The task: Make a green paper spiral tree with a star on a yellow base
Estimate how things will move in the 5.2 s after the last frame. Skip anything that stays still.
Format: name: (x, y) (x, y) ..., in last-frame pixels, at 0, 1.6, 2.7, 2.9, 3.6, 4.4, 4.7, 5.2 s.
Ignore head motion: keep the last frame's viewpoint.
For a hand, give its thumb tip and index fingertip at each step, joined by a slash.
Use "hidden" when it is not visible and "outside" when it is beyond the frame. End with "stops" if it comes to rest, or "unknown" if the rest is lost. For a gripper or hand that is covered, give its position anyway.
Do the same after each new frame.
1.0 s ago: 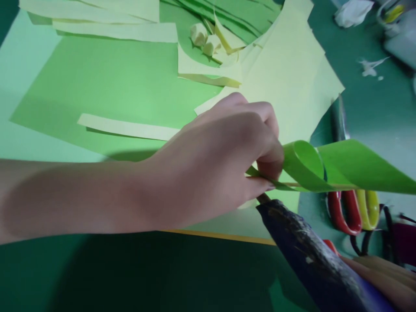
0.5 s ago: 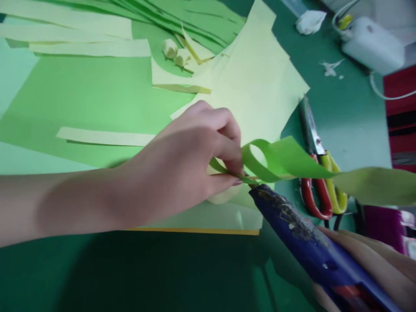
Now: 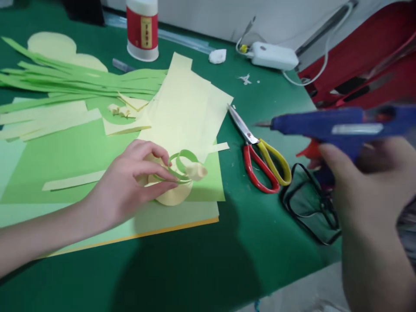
blue hot glue gun: (344, 130) (280, 126) stops
right hand: (315, 133)/(321, 135) outside (192, 190)/(192, 197) (206, 200)/(202, 207) (206, 203)/(204, 206) (180, 211)/(172, 202) (203, 217)/(193, 210) (193, 178)/(208, 185)

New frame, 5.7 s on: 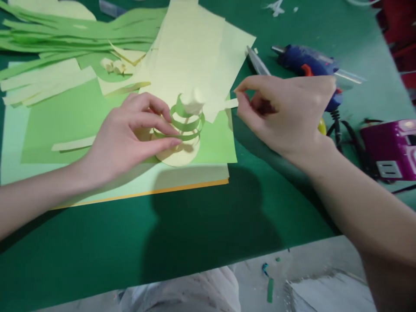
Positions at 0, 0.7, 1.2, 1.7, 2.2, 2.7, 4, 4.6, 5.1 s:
right hand: (246, 94)/(239, 103) (207, 111)/(204, 123) (218, 111)/(208, 117) (213, 106)/(209, 120) (214, 108)/(212, 123) (231, 122)/(222, 127) (242, 107)/(236, 113) (255, 93)/(264, 99) (271, 93)/(280, 114)

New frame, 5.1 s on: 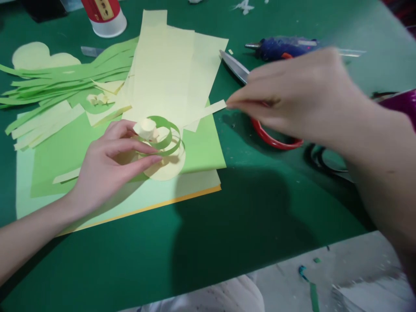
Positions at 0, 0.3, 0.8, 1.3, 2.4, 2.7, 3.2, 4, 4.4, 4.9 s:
right hand: (237, 102)/(252, 119) (278, 42)/(275, 53) (269, 45)/(261, 48) (290, 57)/(271, 25) (275, 44)/(272, 29) (258, 68)/(272, 48) (259, 61)/(265, 39) (269, 44)/(277, 15) (258, 61)/(268, 26) (292, 18)/outside

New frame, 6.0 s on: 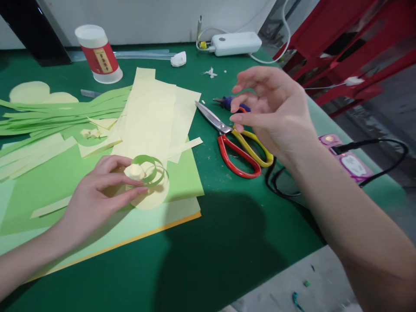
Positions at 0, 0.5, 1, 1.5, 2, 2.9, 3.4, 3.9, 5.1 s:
green paper spiral tree on yellow base: (149, 172) (149, 171) (149, 172) (149, 172) (150, 172) (148, 172) (146, 172) (144, 176) (141, 184)
left hand: (146, 188)/(147, 189) (146, 188)/(147, 188) (146, 187)/(148, 188) (145, 188)/(147, 189) (147, 188)/(147, 192) (144, 188)/(146, 192) (145, 187)/(145, 190) (144, 191)/(144, 193) (146, 197)/(147, 197)
right hand: (231, 122)/(241, 80) (228, 125)/(235, 92) (227, 125)/(235, 120) (259, 107)/(272, 109) (288, 65)/(277, 91) (234, 99)/(215, 96) (231, 88)/(235, 94) unknown

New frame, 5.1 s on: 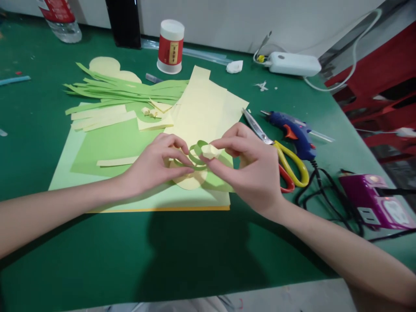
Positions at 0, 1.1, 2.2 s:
left hand: (195, 171)/(196, 171) (195, 174)/(186, 161) (161, 152)/(177, 150)
right hand: (205, 155)/(205, 155) (199, 163)/(204, 167) (203, 156)/(211, 161)

